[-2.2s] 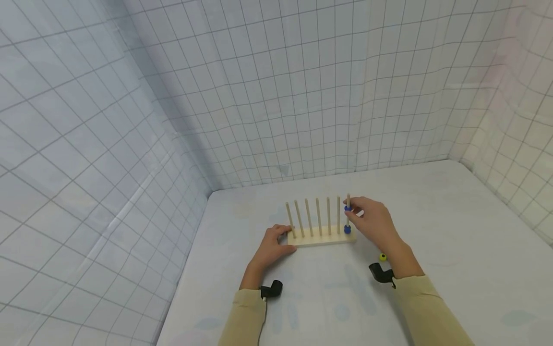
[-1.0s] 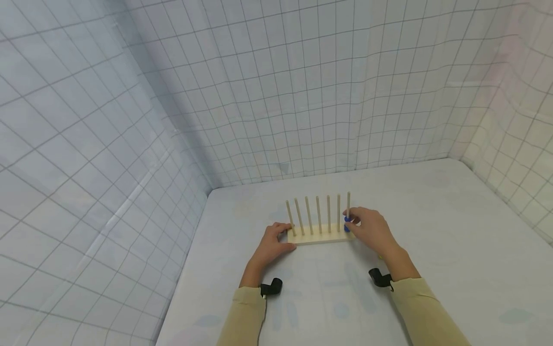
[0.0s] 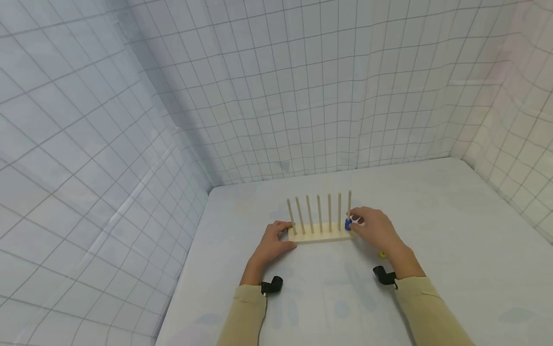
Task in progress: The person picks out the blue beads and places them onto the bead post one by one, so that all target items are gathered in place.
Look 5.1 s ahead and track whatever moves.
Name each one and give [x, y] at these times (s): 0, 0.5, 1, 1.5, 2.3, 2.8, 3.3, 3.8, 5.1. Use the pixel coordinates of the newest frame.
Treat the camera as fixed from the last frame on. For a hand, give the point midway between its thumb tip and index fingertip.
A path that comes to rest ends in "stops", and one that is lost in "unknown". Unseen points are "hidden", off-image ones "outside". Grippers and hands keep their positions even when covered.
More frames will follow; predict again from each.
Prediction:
blue bead: hidden hidden hidden [394, 247] [395, 245] [396, 244] [399, 243] [397, 239] [382, 219]
right hand: [340, 220] [351, 218] [363, 223] [373, 232] [381, 244] [381, 244] [384, 243] [383, 241] [371, 222]

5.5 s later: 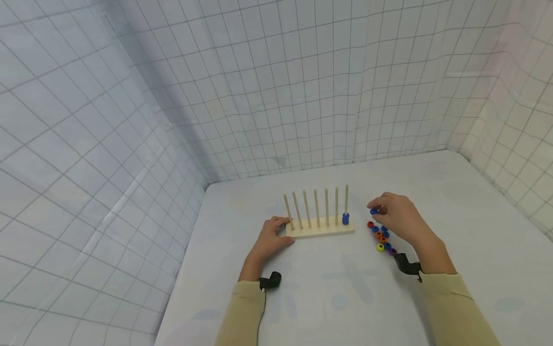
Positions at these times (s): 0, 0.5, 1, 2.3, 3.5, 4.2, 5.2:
blue bead: [373, 210] [367, 204] [361, 197] [348, 184] [346, 183] [348, 184] [346, 194]
right hand: [361, 213] [355, 208] [349, 199] [334, 185] [331, 184] [333, 185] [333, 194]

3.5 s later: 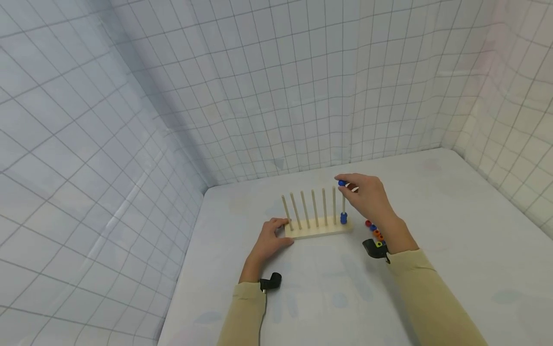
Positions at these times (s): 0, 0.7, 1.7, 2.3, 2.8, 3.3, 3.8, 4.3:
blue bead: [342, 183] [344, 184] [343, 194] [344, 200] [344, 205] [343, 211] stops
right hand: [328, 184] [330, 185] [330, 194] [331, 201] [331, 205] [331, 211] [334, 211] [349, 206]

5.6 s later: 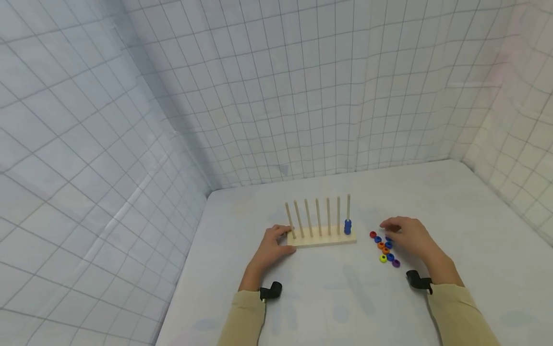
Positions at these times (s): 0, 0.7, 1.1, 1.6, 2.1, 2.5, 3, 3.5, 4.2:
blue bead: [388, 238] [389, 236] [388, 234] [389, 232] [390, 224] [386, 215] [376, 212] [368, 208] [361, 199]
right hand: [374, 230] [378, 235] [376, 234] [376, 232] [379, 224] [375, 217] [365, 214] [357, 209] [350, 199]

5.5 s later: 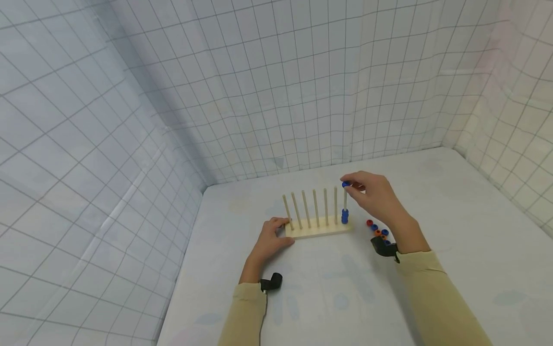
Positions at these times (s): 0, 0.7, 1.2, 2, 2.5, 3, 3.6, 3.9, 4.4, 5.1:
blue bead: [346, 184] [345, 187] [345, 191] [345, 200] [345, 208] stops
right hand: [335, 186] [333, 188] [335, 191] [334, 200] [333, 207] [335, 208] [351, 208] [359, 213] [371, 222] [374, 231]

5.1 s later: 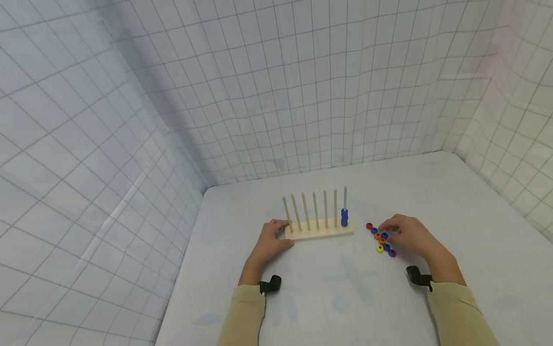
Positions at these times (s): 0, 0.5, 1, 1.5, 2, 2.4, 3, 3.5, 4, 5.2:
blue bead: [385, 235] [385, 235] [387, 230] [387, 229] [386, 222] [384, 214] [380, 203] [376, 197] [366, 192] [350, 185]
right hand: [374, 234] [374, 235] [375, 234] [376, 232] [374, 226] [373, 219] [371, 206] [365, 200] [355, 194] [339, 187]

